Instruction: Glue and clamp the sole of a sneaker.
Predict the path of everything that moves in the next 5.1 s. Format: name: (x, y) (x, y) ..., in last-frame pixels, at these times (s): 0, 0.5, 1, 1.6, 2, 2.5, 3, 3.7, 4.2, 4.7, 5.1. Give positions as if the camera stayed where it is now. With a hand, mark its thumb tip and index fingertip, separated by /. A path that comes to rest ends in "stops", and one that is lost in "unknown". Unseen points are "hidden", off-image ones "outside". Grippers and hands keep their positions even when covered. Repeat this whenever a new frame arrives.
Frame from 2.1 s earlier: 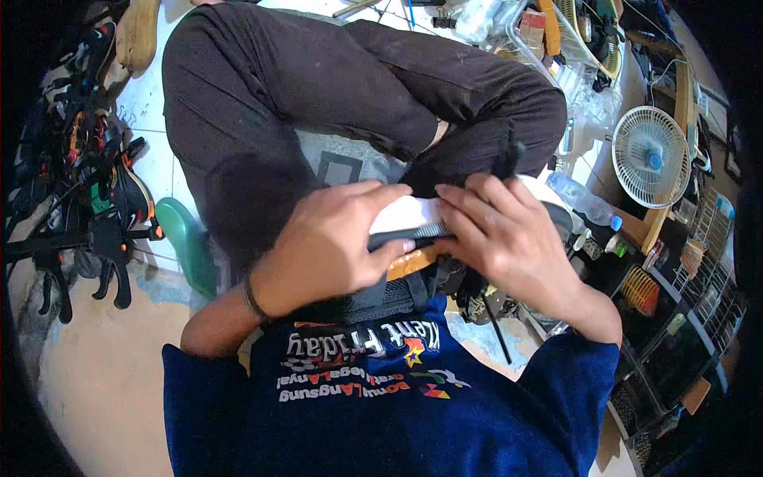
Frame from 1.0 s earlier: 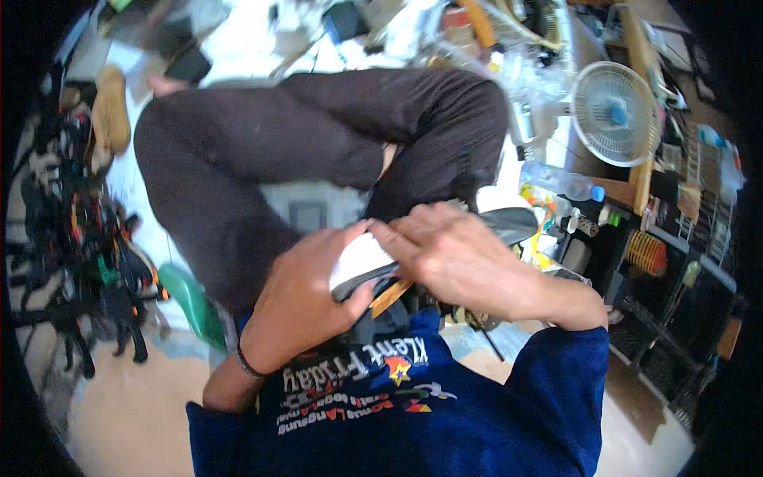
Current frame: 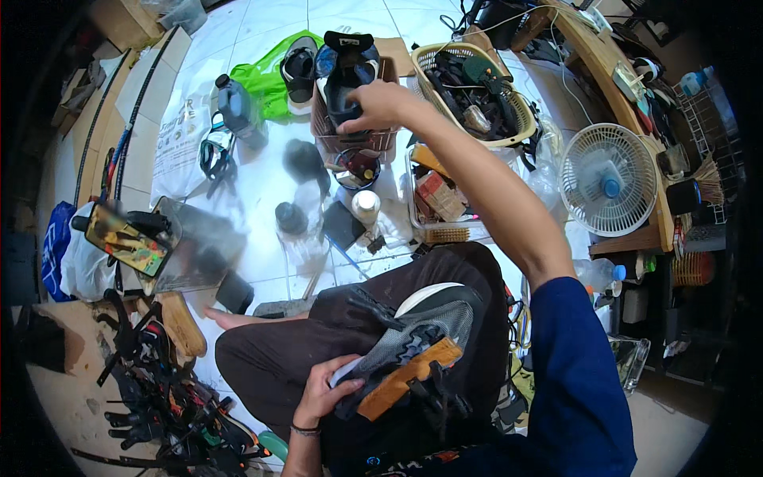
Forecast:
gray sneaker with white sole and clamps: (408, 346) (415, 350) (422, 355) stops
black and blue shoe: (348, 76) (473, 50) (404, 24) (361, 48) stops
black and blue shoe: hidden (345, 85) (345, 85) (343, 82) (401, 20) (415, 43) stops
right hand: (336, 126)/(349, 92) (471, 100)/(481, 88) (404, 33)/(415, 23) (344, 101)/(372, 105) outside/(413, 15) (372, 127)/(366, 119) (368, 115)/(370, 106) (366, 97)/(366, 91) (356, 93)/(348, 81) (362, 86)/(363, 79) (356, 106)/(359, 94)

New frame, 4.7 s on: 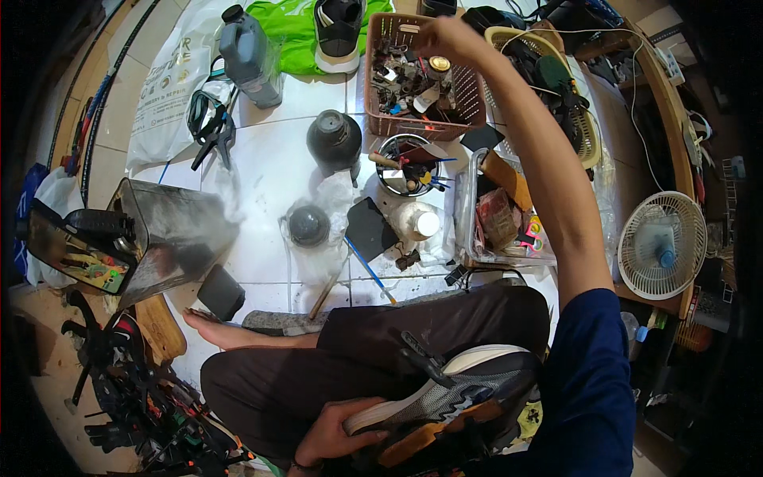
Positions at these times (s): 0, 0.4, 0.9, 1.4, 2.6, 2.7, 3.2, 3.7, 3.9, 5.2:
gray sneaker with white sole and clamps: (444, 398) (443, 398) (443, 397) (442, 398) (433, 406) (453, 417) (429, 471) (432, 468) (434, 469) outside
small black binder clip: hidden hidden hidden hidden (524, 450) outside outside outside outside outside
right hand: (417, 52)/(419, 44) (404, 74)/(409, 61) (395, 64)/(407, 59) (396, 70)/(402, 63) (535, 442)/(547, 455) outside outside outside outside outside

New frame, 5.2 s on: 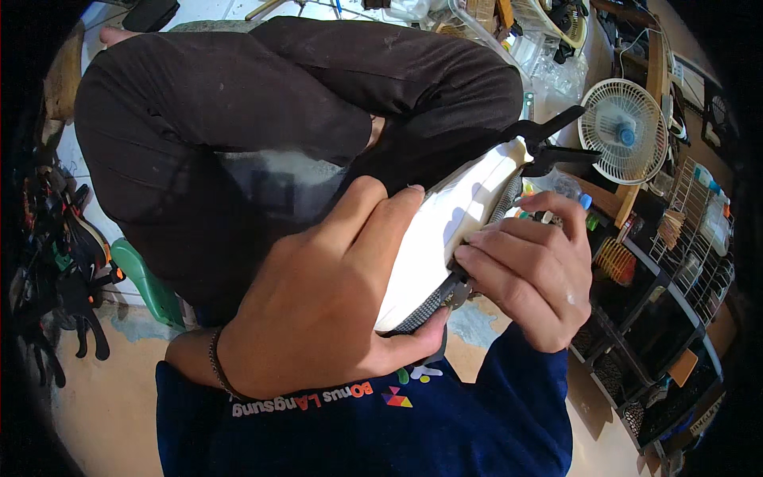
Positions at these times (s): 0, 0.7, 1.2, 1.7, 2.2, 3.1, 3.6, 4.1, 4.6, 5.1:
gray sneaker with white sole and clamps: (444, 233) (440, 227) (441, 224) (433, 216) (433, 227) (444, 238) (351, 229) hidden hidden hidden
small black binder clip: (459, 270) (463, 250) (457, 252) (456, 249) (456, 247) hidden hidden hidden hidden hidden
left hand: (422, 317)/(418, 199) (418, 305)/(412, 187) (415, 296)/(413, 184) (408, 288)/(411, 184) (406, 304)/(406, 190) (433, 309)/(420, 200) (330, 298)/(281, 203) (42, 279)/(44, 226) (56, 258)/(52, 225) (55, 272)/(51, 213)
right hand: (476, 281)/(469, 246) (463, 282)/(479, 250) (465, 273)/(471, 233) (475, 277)/(455, 222) (586, 277)/(616, 217) (477, 277)/(468, 242) (644, 319)/(619, 269) (498, 208)/(487, 211) (445, 187)/(442, 189) (448, 192)/(438, 191)

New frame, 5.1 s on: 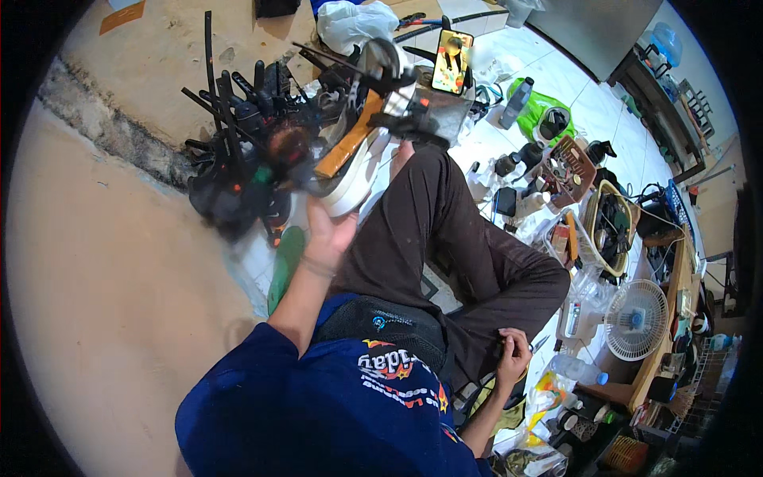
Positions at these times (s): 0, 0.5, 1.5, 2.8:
gray sneaker with white sole and clamps: (358, 134) (422, 130) (520, 194) (372, 172)
left hand: (311, 178)/(335, 165) (337, 196)/(371, 170) (466, 262)/(465, 212) (334, 189)/(348, 186)
right hand: (509, 336)/(503, 336) (508, 326)/(505, 322) (487, 297)/(512, 249) (545, 368)/(542, 355)

